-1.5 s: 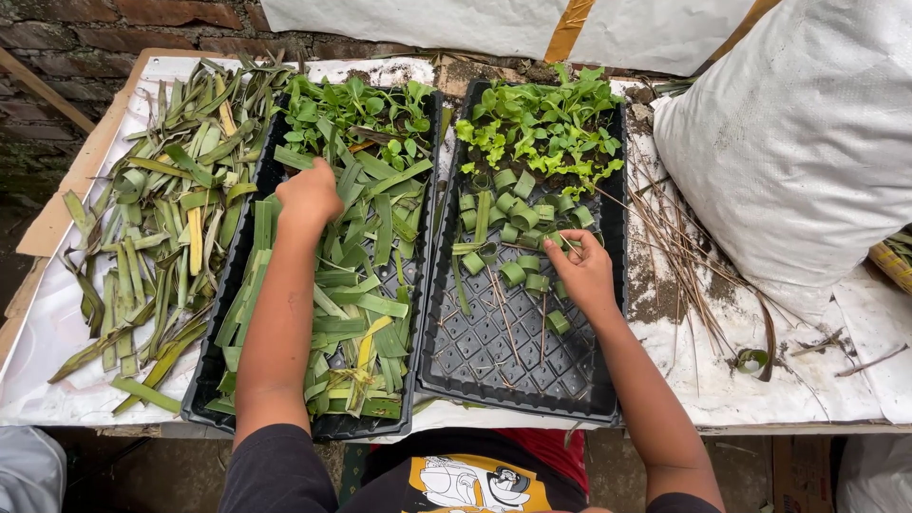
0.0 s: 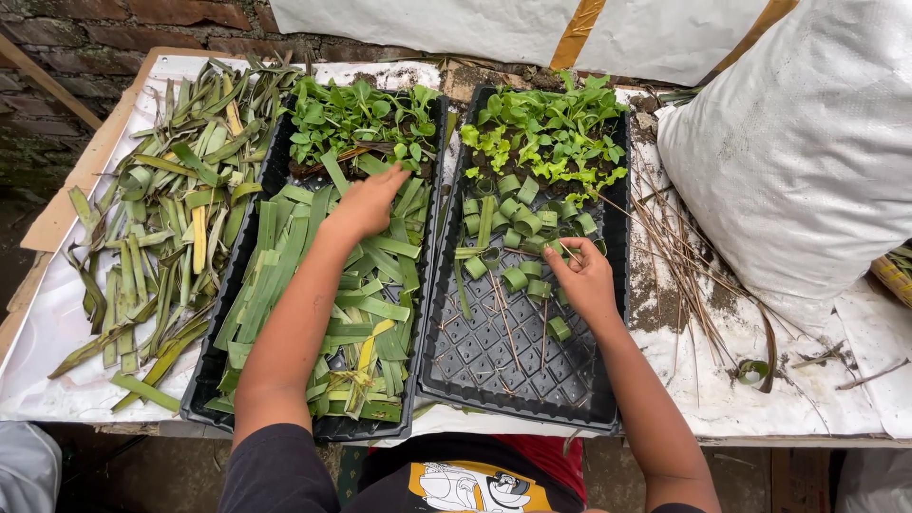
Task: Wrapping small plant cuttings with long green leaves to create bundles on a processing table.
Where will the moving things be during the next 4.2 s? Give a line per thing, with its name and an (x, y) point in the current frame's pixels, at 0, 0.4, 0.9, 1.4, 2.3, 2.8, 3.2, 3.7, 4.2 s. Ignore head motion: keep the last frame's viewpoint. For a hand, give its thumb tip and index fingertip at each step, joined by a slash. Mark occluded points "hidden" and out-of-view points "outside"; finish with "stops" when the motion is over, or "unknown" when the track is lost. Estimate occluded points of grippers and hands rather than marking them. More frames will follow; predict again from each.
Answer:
narrow green leaf strip: hidden (413, 212) (422, 198) (399, 160) (385, 154) stops
left hand: (379, 209)/(408, 172) (393, 227)/(391, 223) (416, 224)/(409, 221) (393, 195)/(385, 175) (359, 234)/(367, 205) (366, 321)/(334, 260) (365, 237)/(357, 241) (383, 240)/(374, 209) (362, 190)/(365, 207)

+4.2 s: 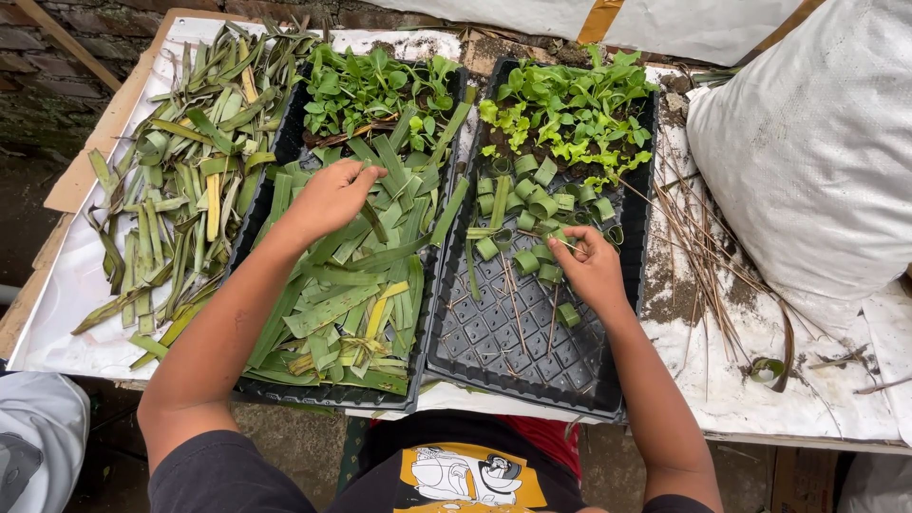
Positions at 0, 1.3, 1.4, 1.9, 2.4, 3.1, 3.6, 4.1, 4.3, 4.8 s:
broad green leaf strip: hidden hidden (542, 244) (526, 213) (540, 259) (555, 247) (549, 251) (544, 256) (533, 242) (538, 237)
left hand: (375, 167)/(378, 185) (500, 216)/(501, 215) (521, 222)/(532, 220) (514, 209)/(508, 173) (540, 248)/(544, 258) (544, 282)/(546, 283) (544, 257)/(554, 248) (544, 294)/(556, 279) (542, 277)/(549, 257) (543, 270)/(516, 190)
right hand: (553, 244)/(561, 239) (614, 225)/(592, 254) (603, 231)/(584, 256) (546, 255)/(580, 268) (549, 251)/(580, 264) (569, 240)/(606, 256) (535, 276)/(585, 291) (544, 264)/(575, 278) (542, 267)/(577, 277) (547, 264)/(590, 279)

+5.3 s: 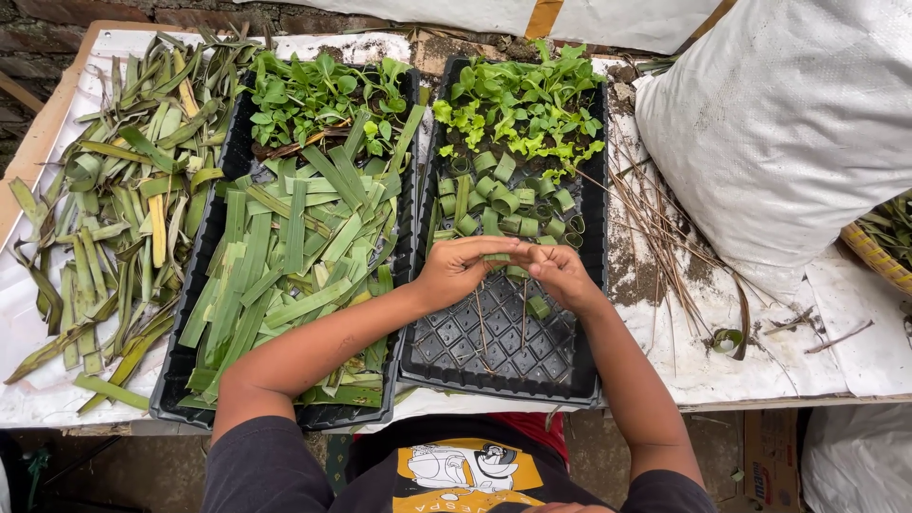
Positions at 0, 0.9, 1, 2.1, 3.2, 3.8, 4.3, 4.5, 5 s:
broad green leaf strip: (502, 258) (516, 249) (511, 250) (493, 230) (508, 253) (508, 268) (516, 240) (511, 239) (500, 240)
left hand: (507, 255)/(518, 245) (507, 260)/(521, 266) (504, 252)/(517, 263) (494, 240)/(511, 219) (503, 247)/(530, 241) (491, 267)/(521, 262) (496, 253)/(505, 255) (493, 253)/(487, 253) (484, 229)/(495, 231)
right hand: (518, 267)/(555, 270) (530, 239)/(570, 270) (518, 248)/(556, 279) (518, 254)/(554, 275) (519, 253)/(554, 288) (512, 270)/(554, 288) (516, 256)/(549, 267) (515, 250)/(548, 263) (505, 267)/(541, 267)

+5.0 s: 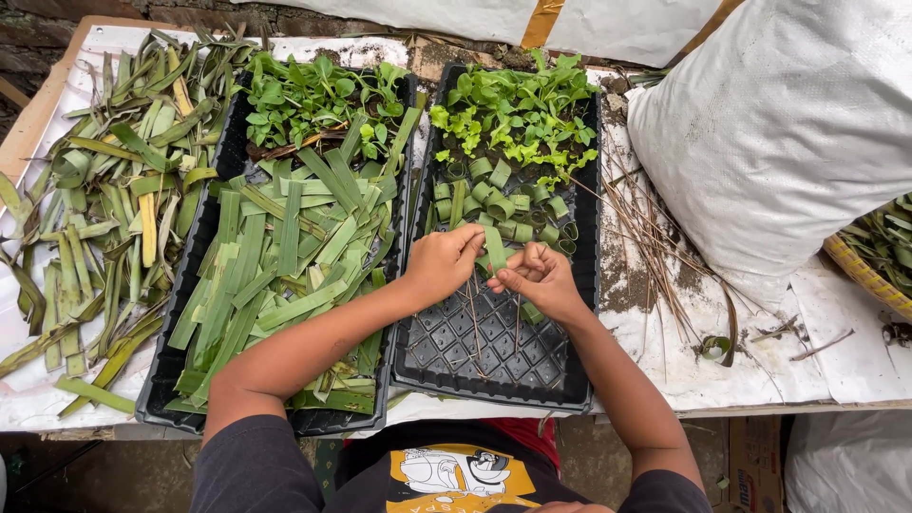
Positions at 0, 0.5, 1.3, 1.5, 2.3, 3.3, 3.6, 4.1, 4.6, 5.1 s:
broad green leaf strip: (494, 247) (491, 249) (491, 215) (475, 236) (490, 218) (497, 264) (506, 232) (512, 238) (491, 215) (512, 256)
left hand: (479, 236)/(490, 237) (488, 241)/(502, 229) (489, 253)/(511, 222) (480, 225)/(495, 211) (424, 183)/(422, 149) (487, 281)/(484, 298) (495, 251)/(508, 254) (497, 253)/(512, 259) (475, 232)/(496, 231) (504, 272)/(516, 265)
right hand: (500, 273)/(535, 274) (494, 271)/(521, 269) (505, 262)/(535, 272) (498, 274)/(528, 280) (511, 267)/(542, 274) (519, 258)/(549, 268) (519, 251)/(553, 253) (521, 251)/(541, 255) (607, 229)/(621, 247) (534, 239)/(546, 268)

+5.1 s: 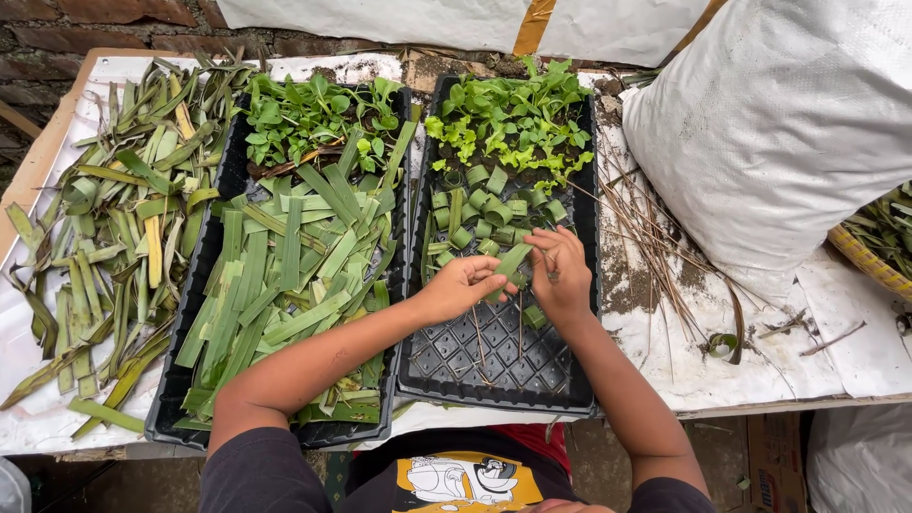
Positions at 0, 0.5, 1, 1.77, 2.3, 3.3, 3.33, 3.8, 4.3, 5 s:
thin brown stick: hidden hidden hidden hidden hidden hidden hidden (534, 251) (520, 268) (514, 273)
left hand: (503, 279)/(515, 272) (489, 251)/(498, 239) (497, 270)/(505, 267) (489, 269)/(492, 267) (484, 283)/(504, 275) (489, 293)/(507, 286) (489, 293)/(507, 286) (505, 269)/(506, 259) (505, 268)/(503, 261) (505, 276)/(508, 267)
right hand: (532, 246)/(544, 274) (500, 283)/(535, 282) (508, 273)/(540, 281) (510, 282)/(547, 270) (507, 264)/(544, 259) (510, 271)/(540, 262) (510, 271)/(540, 262) (527, 246)/(565, 261) (513, 264)/(559, 283) (511, 268)/(558, 292)

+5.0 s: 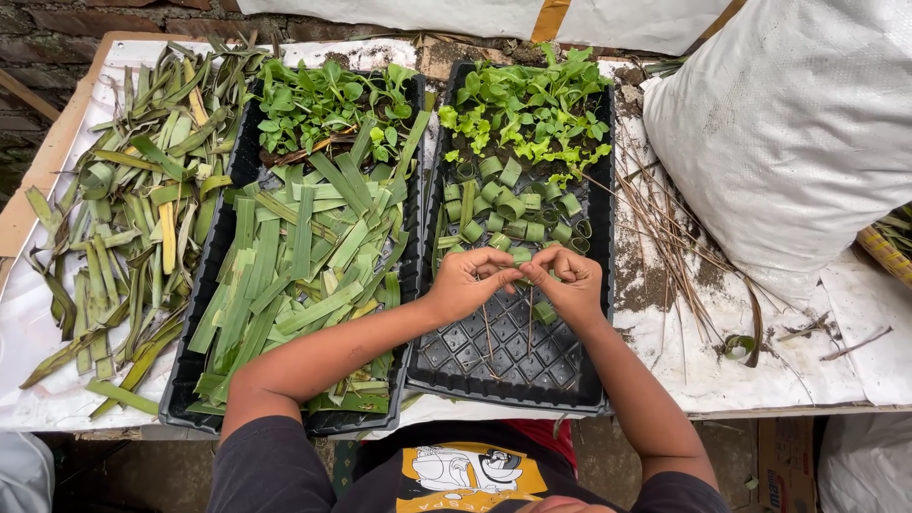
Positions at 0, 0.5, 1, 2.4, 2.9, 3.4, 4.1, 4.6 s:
left hand: (517, 271)/(520, 262) (511, 262)/(517, 253) (518, 268)/(523, 255) (508, 255)/(510, 245) (507, 256)/(507, 246) (505, 253)/(507, 248) (509, 257)/(509, 249) (508, 261)/(515, 253)
right hand: (523, 263)/(571, 289) (520, 265)/(564, 294) (524, 261)/(563, 296) (554, 261)/(530, 269) (530, 258)/(535, 256) (527, 259)/(539, 265) (521, 263)/(538, 281) (524, 269)/(544, 292)

